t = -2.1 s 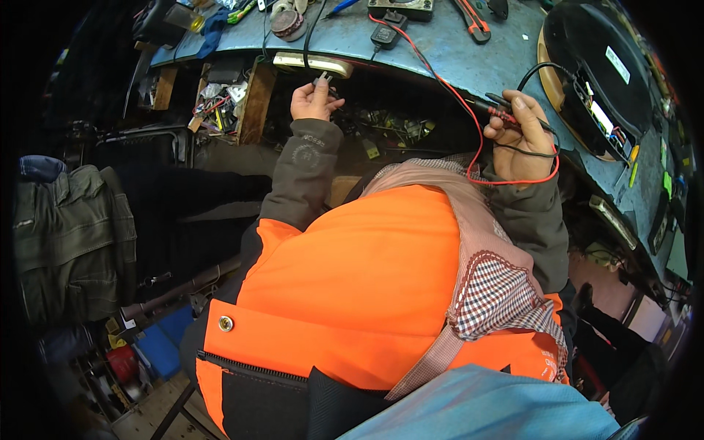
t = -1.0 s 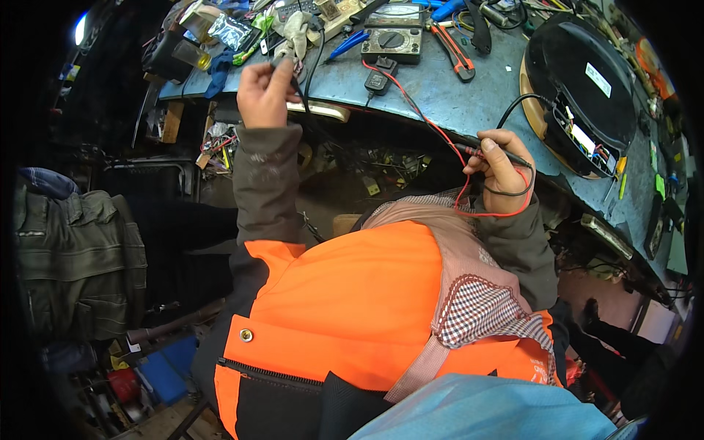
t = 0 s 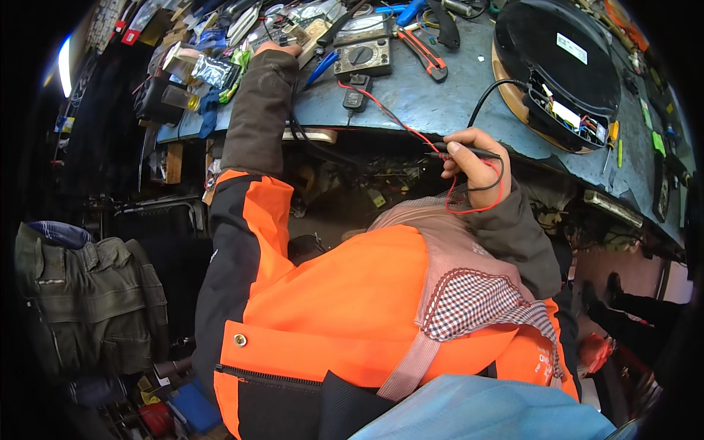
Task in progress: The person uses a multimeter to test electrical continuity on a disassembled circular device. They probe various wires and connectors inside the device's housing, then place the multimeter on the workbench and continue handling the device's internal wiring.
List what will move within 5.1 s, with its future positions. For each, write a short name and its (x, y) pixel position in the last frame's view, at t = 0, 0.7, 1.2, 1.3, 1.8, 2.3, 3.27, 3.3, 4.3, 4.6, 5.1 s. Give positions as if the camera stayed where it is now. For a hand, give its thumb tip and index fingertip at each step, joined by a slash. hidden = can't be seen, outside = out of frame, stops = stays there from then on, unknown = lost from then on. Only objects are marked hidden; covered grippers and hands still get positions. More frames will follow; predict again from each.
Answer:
black power cord with plug: (295, 119) (294, 136) (294, 141) (289, 144) (293, 147) (307, 144) (284, 127) (283, 128) (300, 102) (308, 67) (276, 56)
red and black multimeter probes: (456, 150) (467, 151) (460, 148) (457, 148) (400, 93) (381, 98) stops
left hand: (294, 52)/(277, 55) (292, 51)/(283, 46) (285, 53)/(274, 48) (283, 52)/(272, 47) (293, 53)/(278, 59) (303, 52)/(284, 55) (272, 61)/(250, 54) (272, 61)/(250, 53) (289, 57)/(287, 52) (318, 73)/(310, 65) (281, 62)/(272, 60)
right hand: (450, 146)/(441, 144) (451, 140)/(443, 139) (442, 138)/(436, 140) (437, 139)/(433, 141) (419, 87)/(410, 73) (289, 35)/(294, 15) (287, 39)/(291, 24) (288, 39)/(292, 24) (286, 39)/(289, 25) (287, 38)/(290, 26) (287, 33)/(284, 24)

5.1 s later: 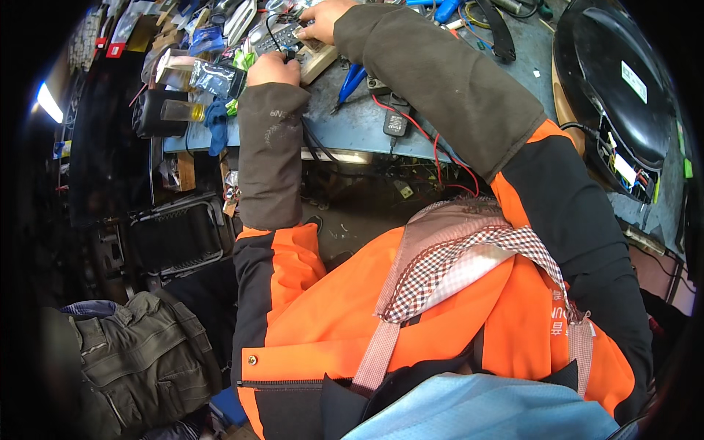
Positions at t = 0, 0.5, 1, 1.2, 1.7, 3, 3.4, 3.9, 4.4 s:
black power cord with plug: (289, 57) (291, 57) (298, 122) (298, 122) (546, 143) (538, 141) (532, 112) (551, 96) (550, 118)
left hand: (295, 61)/(282, 58) (292, 59)/(282, 57) (288, 58)/(279, 53) (289, 56)/(281, 53) (322, 45)/(306, 47) (429, 82)/(427, 72) (524, 119)/(524, 110) (530, 87)/(532, 78) (525, 118)/(534, 109)
right hand: (300, 30)/(294, 17) (290, 34)/(293, 17) (302, 20)/(300, 14) (303, 19)/(301, 14) (290, 45)/(291, 30) (552, 216)/(557, 210) (562, 183)/(567, 182) stops

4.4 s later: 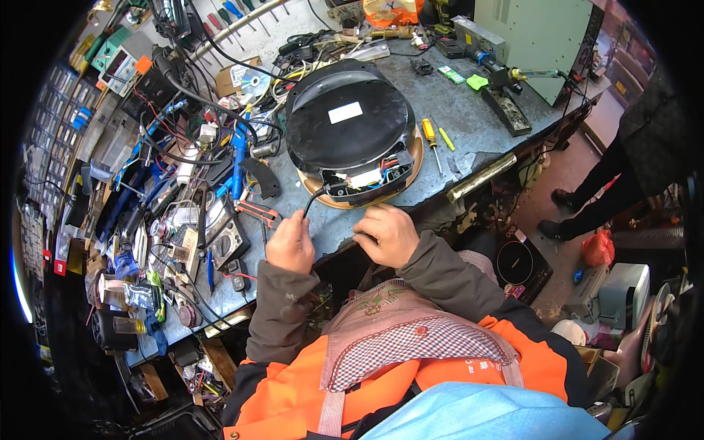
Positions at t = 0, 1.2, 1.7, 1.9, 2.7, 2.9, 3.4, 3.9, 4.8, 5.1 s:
black power cord with plug: (307, 207) (298, 200) (312, 210) (315, 211) (317, 204) (316, 202) (296, 186) (307, 187) (311, 185) (325, 203)
left hand: (303, 220)/(302, 210) (293, 206)/(290, 202) (318, 225)/(310, 215) (325, 227)/(313, 213) (331, 226)/(317, 209) (321, 222)/(314, 204) (296, 189)/(292, 185) (300, 189)/(299, 182) (309, 188)/(303, 182) (322, 218)/(315, 219)

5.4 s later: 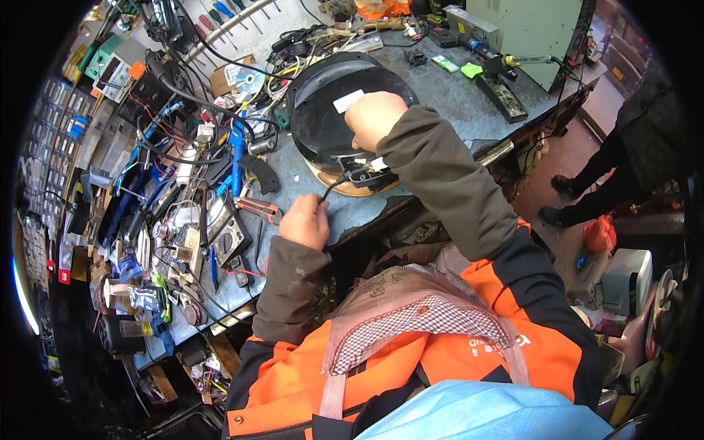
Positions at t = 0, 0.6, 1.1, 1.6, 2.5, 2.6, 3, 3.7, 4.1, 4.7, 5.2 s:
black power cord with plug: (327, 195) (337, 201) (327, 195) (331, 197) (331, 198) (330, 198) (330, 198) (330, 199) (331, 198) (349, 194) (338, 187)
left hand: (324, 201)/(319, 202) (336, 214)/(327, 217) (330, 208)/(323, 217) (335, 209)/(326, 216) (335, 210)/(326, 217) (334, 211)/(325, 218) (334, 211)/(326, 218) (335, 212)/(327, 217) (336, 212)/(327, 217) (349, 204)/(342, 206) (342, 199)/(335, 199)
right hand: (361, 141)/(363, 129) (363, 140)/(365, 128) (442, 131)/(436, 127) (430, 144)/(426, 135) (431, 145)/(424, 131) (430, 144)/(421, 130) (430, 148)/(425, 140) (430, 149)/(424, 139) (428, 150)/(425, 136) (437, 35)/(427, 18) (450, 110)/(441, 107)

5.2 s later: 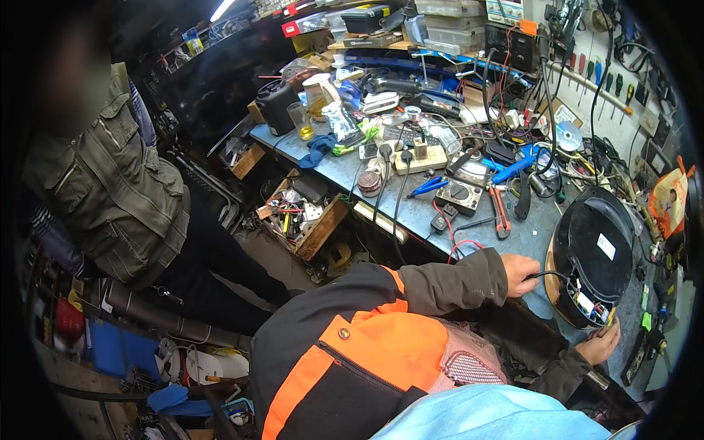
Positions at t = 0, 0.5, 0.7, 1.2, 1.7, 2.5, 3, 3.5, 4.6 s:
left hand: (536, 282)/(533, 275) (535, 257)/(538, 253) (534, 259)/(535, 258) (528, 273)/(528, 269) (531, 277)/(528, 272) (532, 277)/(528, 272) (531, 276)/(527, 271) (533, 274)/(531, 269) (541, 267)/(540, 261)
right hand: (616, 325)/(616, 316) (601, 325)/(601, 316) (599, 324)/(600, 316) (591, 328)/(595, 320) (591, 329)/(593, 323) (590, 328)/(600, 318) (585, 328)/(600, 315) (584, 328)/(599, 316) (585, 329)/(593, 319)

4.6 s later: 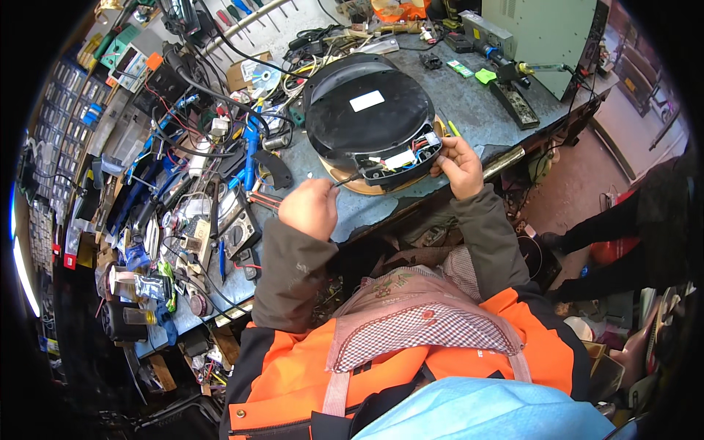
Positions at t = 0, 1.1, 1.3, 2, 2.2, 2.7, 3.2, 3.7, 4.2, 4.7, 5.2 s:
round black appliance with open wiring compartment: (370, 118) (376, 139) (378, 142) (383, 141) (380, 139) (381, 139) (378, 122) (374, 116) (375, 112) (369, 116) (371, 128)
black power cord with plug: (341, 183) (341, 182) (341, 177) (336, 188) (332, 196) (332, 197) (334, 201) (333, 204) (338, 196) (336, 194) (342, 181)
left hand: (335, 191)/(330, 188) (337, 192)/(333, 189) (332, 181)/(328, 178) (348, 206)/(344, 195) (358, 216)/(351, 190) (362, 215)/(352, 185) (368, 214)/(353, 183) (371, 214)/(356, 183) (370, 216)/(357, 183) (362, 214)/(351, 183) (349, 199)/(337, 182)
right hand: (438, 157)/(435, 142) (441, 152)/(438, 136) (442, 151)/(439, 134) (446, 152)/(443, 136) (446, 150)/(443, 134) (446, 150)/(444, 135) (450, 150)/(447, 133) (453, 146)/(450, 132) (452, 151)/(449, 136) (441, 158)/(438, 139) (442, 153)/(439, 136)

